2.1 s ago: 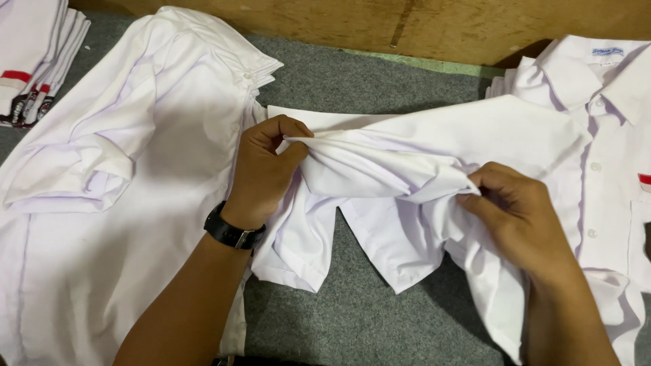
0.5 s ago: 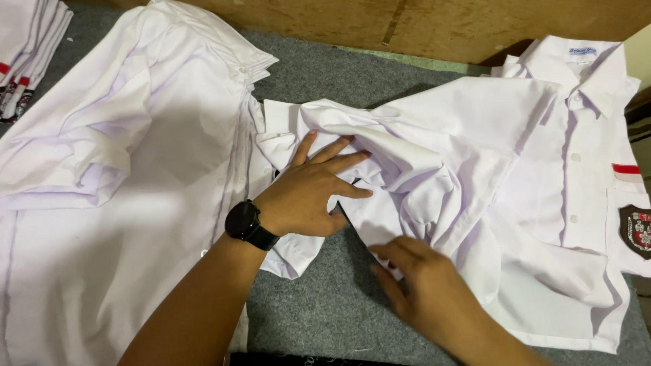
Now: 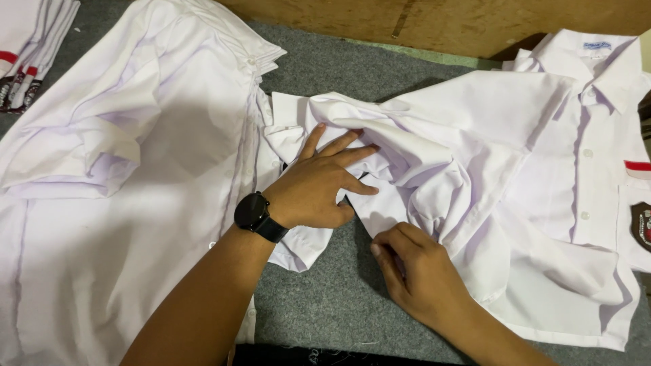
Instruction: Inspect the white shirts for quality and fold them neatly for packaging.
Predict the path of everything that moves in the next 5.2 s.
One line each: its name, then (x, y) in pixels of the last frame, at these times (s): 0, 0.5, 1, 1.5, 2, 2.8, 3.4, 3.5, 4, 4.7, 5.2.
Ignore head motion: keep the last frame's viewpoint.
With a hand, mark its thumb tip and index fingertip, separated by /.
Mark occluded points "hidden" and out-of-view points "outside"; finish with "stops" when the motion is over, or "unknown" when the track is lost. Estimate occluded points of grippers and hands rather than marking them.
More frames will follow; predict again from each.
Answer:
white short-sleeved uniform shirt: (442, 188) (440, 187) (440, 187) (440, 187) (440, 187) (453, 173) (438, 183) (443, 194) (403, 224) (431, 199) (414, 180)
left hand: (344, 210)/(378, 199) (356, 210)/(376, 178) (383, 297)/(378, 286) (365, 261)/(363, 243) (314, 220)/(302, 214) (282, 111)/(283, 128) (308, 121)/(307, 115) (301, 116)/(304, 103) (293, 127)/(296, 107) (377, 171)/(358, 144) (251, 139)/(251, 138)
right hand: (374, 249)/(376, 249) (353, 347)/(383, 348) (482, 327)/(494, 300) (460, 297)/(460, 280) (347, 310)/(362, 233) (566, 173)/(570, 173) (510, 235)/(520, 224) (468, 303)/(468, 281) (403, 189)/(375, 166) (499, 224)/(508, 168) (580, 287)/(615, 253)

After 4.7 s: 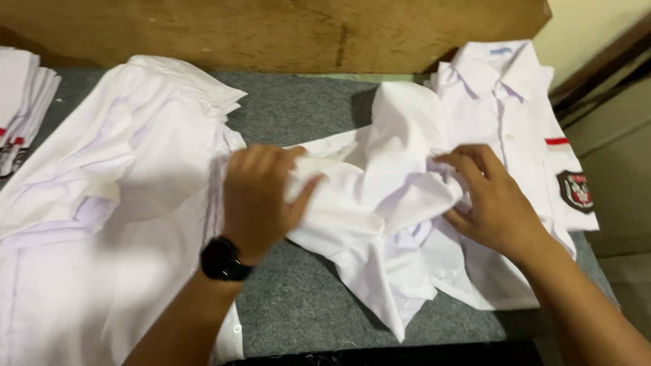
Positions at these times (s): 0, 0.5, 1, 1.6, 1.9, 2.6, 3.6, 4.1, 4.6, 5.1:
white short-sleeved uniform shirt: (387, 198) (372, 185) (360, 190) (364, 200) (358, 195) (326, 185) stops
left hand: (322, 177)/(303, 157) (214, 169)/(215, 167) (408, 296)/(434, 278) (319, 196)/(334, 211) (358, 228)/(342, 208) (393, 187)/(406, 189) (394, 193)/(401, 176) (390, 193)/(398, 176) (384, 195)/(396, 182) (385, 198)/(396, 190)
right hand: (444, 209)/(437, 158) (521, 251)/(542, 216) (548, 261)/(585, 230) (532, 226)/(524, 226) (485, 188)/(474, 177) (399, 185)/(406, 167) (399, 181)/(396, 183) (407, 191)/(408, 191) (402, 191)/(412, 199) (404, 193)/(410, 212)

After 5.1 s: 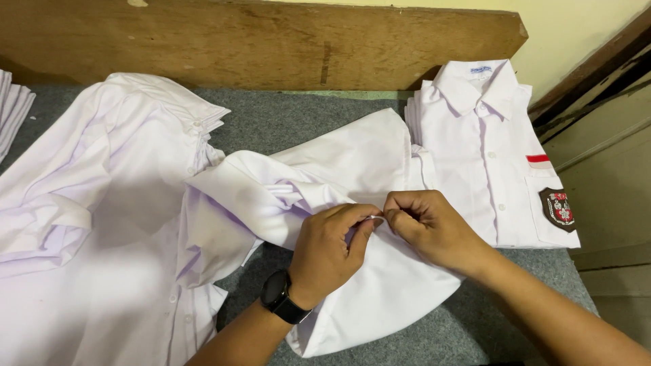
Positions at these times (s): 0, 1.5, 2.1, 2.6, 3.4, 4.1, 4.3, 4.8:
white short-sleeved uniform shirt: (315, 203) (320, 205) (335, 197) (306, 220) (323, 221) (313, 216) (321, 215) (325, 221)
left hand: (370, 220)/(380, 211) (375, 218)/(377, 213) (369, 214)/(386, 206) (123, 245)/(123, 222) (331, 309)/(311, 243) (303, 302)/(289, 225) (304, 300)/(290, 225) (310, 289)/(307, 232)
right hand: (389, 213)/(395, 233) (384, 207)/(382, 224) (402, 243)/(387, 200) (418, 220)/(405, 202) (356, 273)/(355, 230) (288, 267)/(284, 262) (287, 264)/(287, 264) (349, 356)/(330, 337)

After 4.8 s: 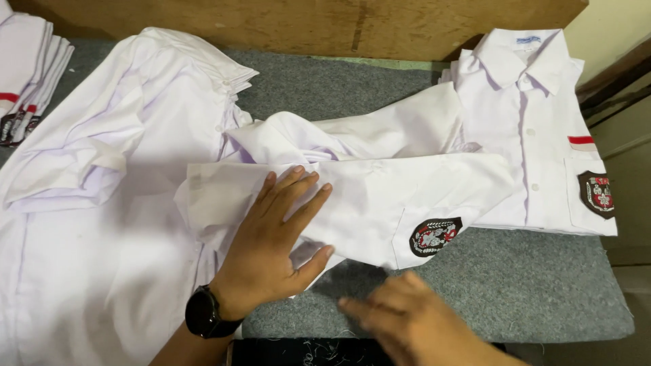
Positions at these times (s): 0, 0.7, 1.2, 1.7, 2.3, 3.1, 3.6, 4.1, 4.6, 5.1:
white short-sleeved uniform shirt: (351, 183) (342, 182) (355, 177) (374, 214) (380, 228) (368, 213) (374, 186) (378, 182) (376, 198) (383, 205)
left hand: (331, 249)/(333, 192) (405, 225)/(388, 160) (397, 221)/(382, 154) (415, 339)/(413, 292) (363, 260)/(366, 257) (282, 122)/(263, 88) (306, 112)/(307, 94) (289, 107)/(284, 76) (294, 103)/(270, 118) (294, 80)/(279, 84)
right hand: (365, 317)/(348, 298) (418, 194)/(420, 187) (474, 214)/(474, 195) (478, 190)/(498, 182) (471, 192)/(466, 182) (499, 130)/(510, 105) (481, 123)/(492, 94) (504, 121)/(516, 96) (503, 114)/(515, 115) (495, 130)/(526, 106)

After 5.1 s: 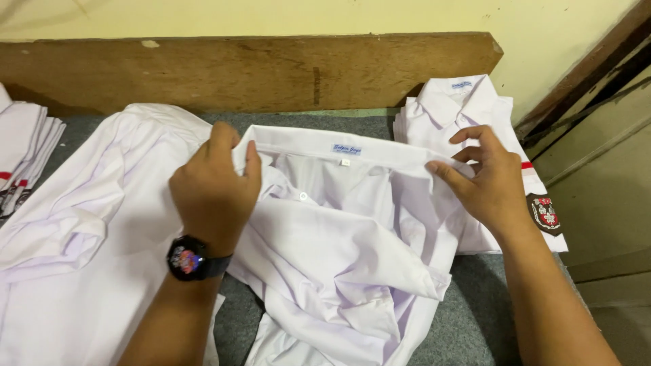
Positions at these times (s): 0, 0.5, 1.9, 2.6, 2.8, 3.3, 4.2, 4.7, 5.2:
white short-sleeved uniform shirt: (341, 244) (348, 252) (364, 228) (345, 243) (342, 248) (337, 245) (345, 276) (343, 327) (348, 289)
left hand: (249, 143)/(234, 148) (340, 164)/(328, 139) (226, 203)/(226, 198) (249, 242)/(216, 249) (256, 261)/(227, 246) outside/(326, 321) outside outside (149, 254)/(138, 266)
right hand: (434, 166)/(456, 144) (439, 154)/(459, 147) (329, 257)/(353, 199) outside outside/(261, 337) outside/(393, 334) outside/(444, 363) (501, 360)/(504, 329) (558, 237)/(576, 264)

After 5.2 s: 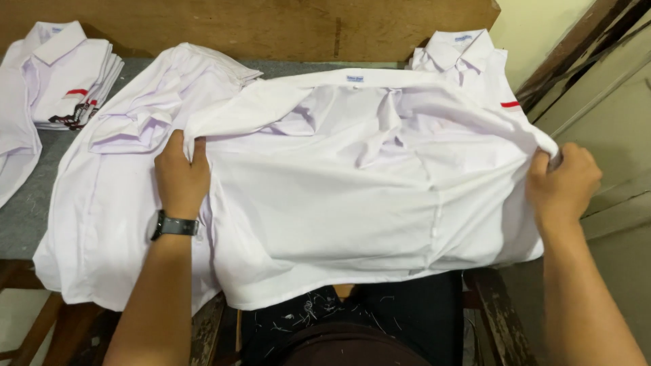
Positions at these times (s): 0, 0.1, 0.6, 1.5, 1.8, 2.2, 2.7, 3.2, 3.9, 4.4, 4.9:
white short-sleeved uniform shirt: (361, 183) (365, 177) (363, 184) (371, 173) (374, 171) (372, 180) (372, 174) stops
left hand: (206, 140)/(197, 150) (208, 145)/(191, 143) (278, 110)/(263, 94) (334, 150)/(313, 127) (392, 166)/(376, 124) (388, 170)/(372, 127) (310, 228)/(322, 207) (312, 230)/(326, 205) (284, 222)/(294, 205) (217, 235)/(205, 251) (204, 234)/(202, 244)
right hand: (539, 150)/(552, 171) (533, 152)/(556, 155) (450, 114)/(461, 97) (393, 185)/(412, 147) (391, 153)/(388, 138) (381, 145)/(383, 144) (343, 269)/(345, 260) (327, 243)/(329, 245) (431, 251)/(436, 242) (301, 252)/(301, 223) (308, 251)/(301, 215)

